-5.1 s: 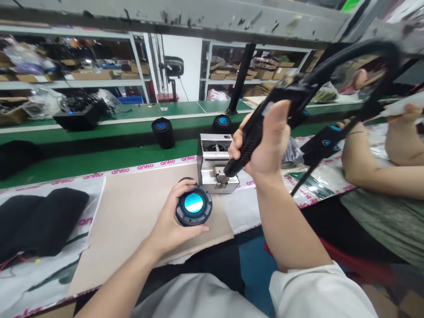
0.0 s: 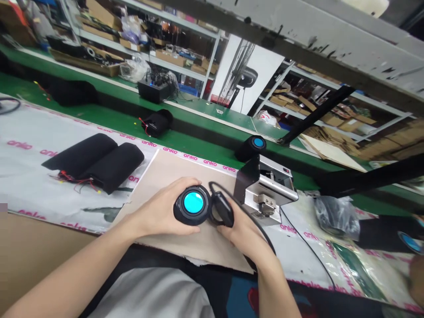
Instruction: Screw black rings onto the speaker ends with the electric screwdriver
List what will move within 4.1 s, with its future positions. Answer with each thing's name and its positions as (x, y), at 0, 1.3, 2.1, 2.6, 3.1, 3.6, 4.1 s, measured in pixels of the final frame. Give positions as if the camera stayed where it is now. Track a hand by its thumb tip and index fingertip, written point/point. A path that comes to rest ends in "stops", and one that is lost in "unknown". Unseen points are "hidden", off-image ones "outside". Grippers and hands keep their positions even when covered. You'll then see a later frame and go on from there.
black electric screwdriver: hidden (220, 222) (227, 205) (235, 206) (228, 201) (230, 208) (378, 237)
black cylindrical speaker with blue end: (193, 205) (189, 200) (201, 207) (205, 208) (204, 207) (202, 211) (193, 214)
black plastic ring: hidden (212, 226) (203, 206) (206, 206) (205, 207) (203, 210) (197, 213)
left hand: (197, 226)/(201, 183) (198, 227)/(196, 176) (209, 238)/(204, 179) (210, 240)/(204, 182) (210, 241)/(206, 182) (207, 260)/(206, 181) (207, 235)/(204, 190)

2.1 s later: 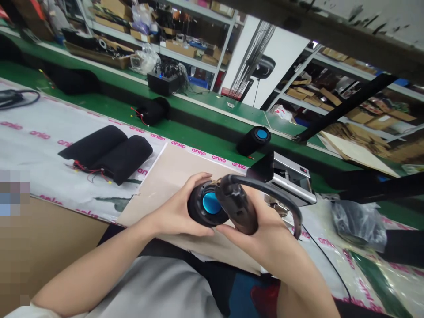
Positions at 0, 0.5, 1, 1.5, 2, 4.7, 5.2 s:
black electric screwdriver: (237, 205) (245, 206) (238, 201) (239, 208) outside outside outside
black cylindrical speaker with blue end: (208, 204) (211, 205) (210, 204) (208, 208) (206, 211) (236, 213) (237, 213)
black plastic ring: (210, 203) (213, 204) (212, 204) (210, 207) (206, 210) (235, 212) (236, 212)
left hand: (215, 237)/(212, 176) (217, 239)/(213, 179) (217, 241)/(215, 179) (213, 259)/(215, 178) (214, 234)/(213, 187) (247, 241)/(240, 192) (248, 242)/(243, 195)
right hand: (222, 222)/(224, 183) (213, 223)/(231, 185) (216, 223)/(227, 187) (215, 226)/(226, 193) outside unknown

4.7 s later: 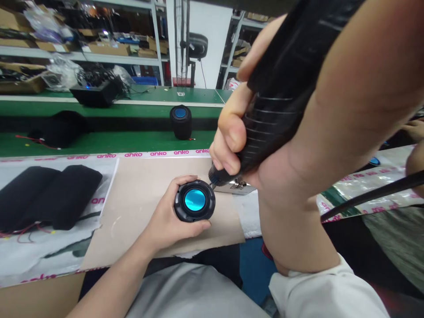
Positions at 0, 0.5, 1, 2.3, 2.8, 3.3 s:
black electric screwdriver: (282, 93) (312, 111) (329, 122) hidden (343, 133) (336, 130)
black cylindrical speaker with blue end: (195, 201) (195, 202) (194, 202) (191, 196) (183, 199) (194, 197)
black plastic ring: (195, 201) (195, 201) (194, 201) (191, 195) (182, 199) (194, 196)

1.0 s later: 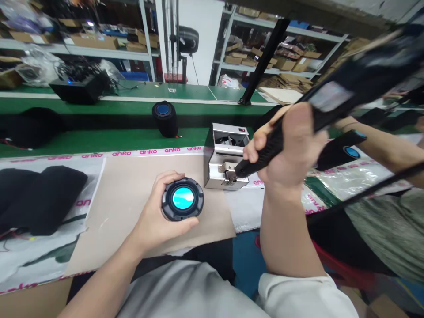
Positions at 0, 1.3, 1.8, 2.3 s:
black electric screwdriver: (305, 115) hidden (308, 123) (312, 123)
black cylindrical speaker with blue end: (182, 200) (179, 194) (171, 198) (182, 195)
black plastic ring: (182, 199) (179, 193) (170, 198) (182, 194)

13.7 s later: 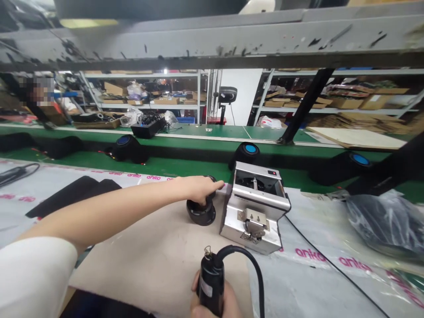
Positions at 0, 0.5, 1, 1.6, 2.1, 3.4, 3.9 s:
black electric screwdriver: hidden hidden (215, 283) (290, 299) (197, 202) (236, 267) (231, 276)
black cylindrical speaker with blue end: (129, 148) (129, 148) (134, 141) (169, 219) (170, 225) (150, 235) (165, 248)
black plastic ring: hidden (197, 202) (197, 202) (197, 202) (193, 204) (213, 268) (212, 269)
left hand: (202, 204)/(218, 189) (156, 136)/(140, 111) (139, 136)/(122, 127) (157, 254)/(148, 197) (143, 269)/(143, 208) (149, 279)/(149, 214) (152, 297)/(148, 230)

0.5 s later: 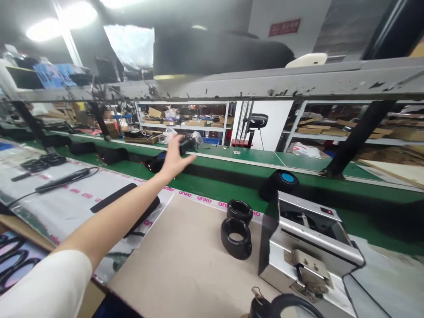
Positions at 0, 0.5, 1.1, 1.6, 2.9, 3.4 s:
black electric screwdriver: hidden outside outside (234, 231) outside outside
black cylindrical speaker with blue end: (158, 163) (173, 158) (198, 243) (199, 250) (180, 257) (196, 278)
black plastic ring: (236, 231) (236, 231) (236, 231) (230, 233) outside outside
left hand: (198, 157)/(188, 136) (182, 156)/(169, 146) (199, 281)/(188, 214) (184, 295)/(183, 225) (189, 310)/(194, 233) outside/(198, 252)

